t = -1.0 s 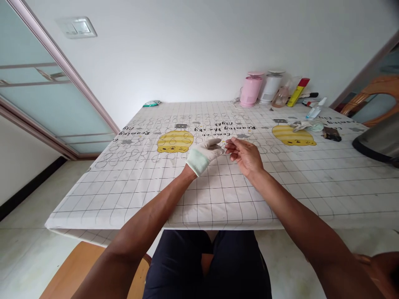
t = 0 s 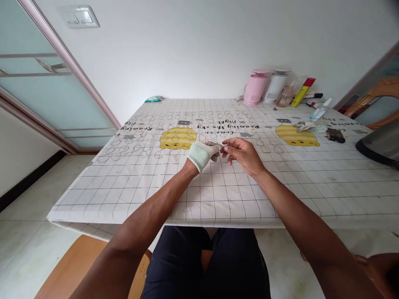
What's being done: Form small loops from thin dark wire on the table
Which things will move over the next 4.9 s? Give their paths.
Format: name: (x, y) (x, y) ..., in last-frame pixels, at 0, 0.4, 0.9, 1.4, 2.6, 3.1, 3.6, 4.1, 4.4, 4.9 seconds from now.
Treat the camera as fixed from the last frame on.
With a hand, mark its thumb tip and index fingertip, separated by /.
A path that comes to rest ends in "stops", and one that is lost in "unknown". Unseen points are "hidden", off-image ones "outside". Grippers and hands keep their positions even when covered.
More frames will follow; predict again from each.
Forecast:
thin dark wire piece: (221, 147) (223, 148) (224, 149) (224, 149) (225, 147) (230, 145) (227, 146) (225, 147) stops
left hand: (221, 146)/(220, 151) (221, 148)/(220, 152) (222, 150)/(219, 155) (222, 151)/(219, 155) (225, 147)/(221, 153) (225, 147)/(226, 145) (228, 146)/(228, 150) (224, 143)/(223, 145) (222, 144)/(221, 145) (222, 148)/(223, 150)
right hand: (224, 147)/(223, 145) (224, 148)/(226, 141) (223, 150)/(225, 143) (224, 145)/(227, 146) (231, 146)/(225, 146) (234, 142)/(230, 142) (227, 145)/(225, 144) (229, 141)/(228, 138) (228, 142)/(224, 143) (228, 147)/(221, 146)

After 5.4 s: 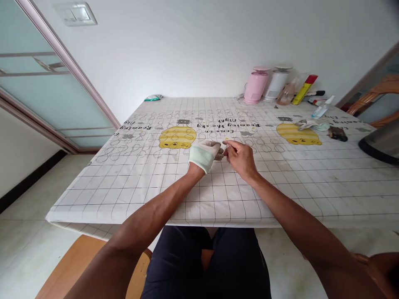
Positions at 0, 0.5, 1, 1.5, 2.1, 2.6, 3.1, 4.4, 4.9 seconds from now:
left hand: (221, 147)/(221, 151) (222, 149)/(225, 154) (221, 148)/(222, 153) (223, 148)/(224, 153) (228, 149)/(222, 153) (229, 149)/(230, 155) (228, 156)/(229, 157) (226, 144)/(226, 147) (221, 140)/(223, 142)
right hand: (228, 145)/(220, 146) (226, 146)/(221, 151) (225, 146)/(224, 152) (225, 145)/(225, 151) (227, 149)/(226, 154) (231, 140)/(226, 141) (231, 145)/(224, 144) (233, 138)/(229, 146) (226, 147)/(229, 153)

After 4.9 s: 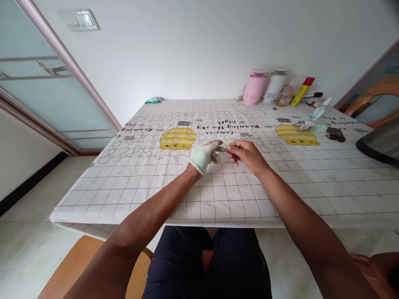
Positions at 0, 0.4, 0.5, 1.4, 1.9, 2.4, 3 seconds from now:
thin dark wire piece: (225, 148) (226, 148) (226, 148) (221, 146) (222, 146) (221, 149) (194, 164)
left hand: (220, 142)/(223, 143) (224, 147)/(223, 143) (224, 145)/(223, 143) (218, 145)/(219, 146) (222, 142)/(220, 146) (209, 138)/(208, 141) (184, 156)/(185, 161)
right hand: (226, 148)/(228, 154) (227, 147)/(231, 153) (227, 148)/(231, 153) (223, 149)/(221, 147) (226, 148)/(224, 148) (222, 150)/(223, 152) (194, 166)/(196, 166)

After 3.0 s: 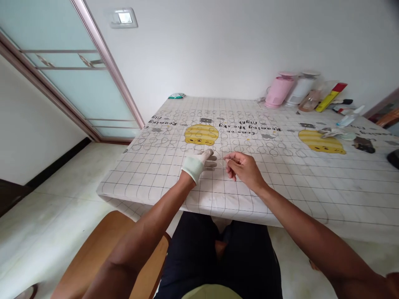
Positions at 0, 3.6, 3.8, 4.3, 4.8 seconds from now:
thin dark wire piece: (223, 158) (271, 182) stops
left hand: (214, 149)/(214, 154) (148, 161)/(137, 151) (147, 160)/(135, 152) (148, 161)/(137, 153) (141, 150)/(135, 142)
right hand: (224, 160)/(225, 160) (276, 183)/(270, 183) stops

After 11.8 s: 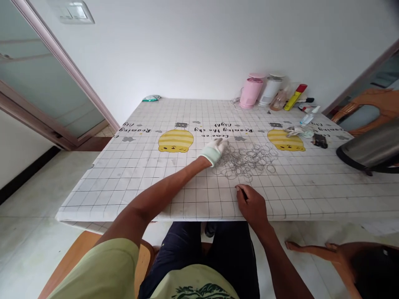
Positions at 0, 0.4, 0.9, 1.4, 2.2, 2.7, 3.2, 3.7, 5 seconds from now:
thin dark wire piece: (237, 187) (214, 169) (214, 166) (227, 147) (215, 145) (213, 147) stops
left hand: (226, 143)/(224, 140) (197, 141)/(199, 149) (202, 144)/(203, 152) (201, 143)/(203, 145) (207, 152)/(211, 151) (207, 152)/(211, 150) (207, 151)/(210, 148) (212, 152)/(216, 153) (214, 154)/(215, 156)
right hand: (239, 190)/(235, 189) (217, 174)/(216, 178) (216, 172)/(217, 176) (228, 150)/(229, 151) (218, 142)/(220, 146) (218, 143)/(221, 146) (219, 143)/(221, 147) (221, 143)/(222, 146) (216, 147)/(216, 149)

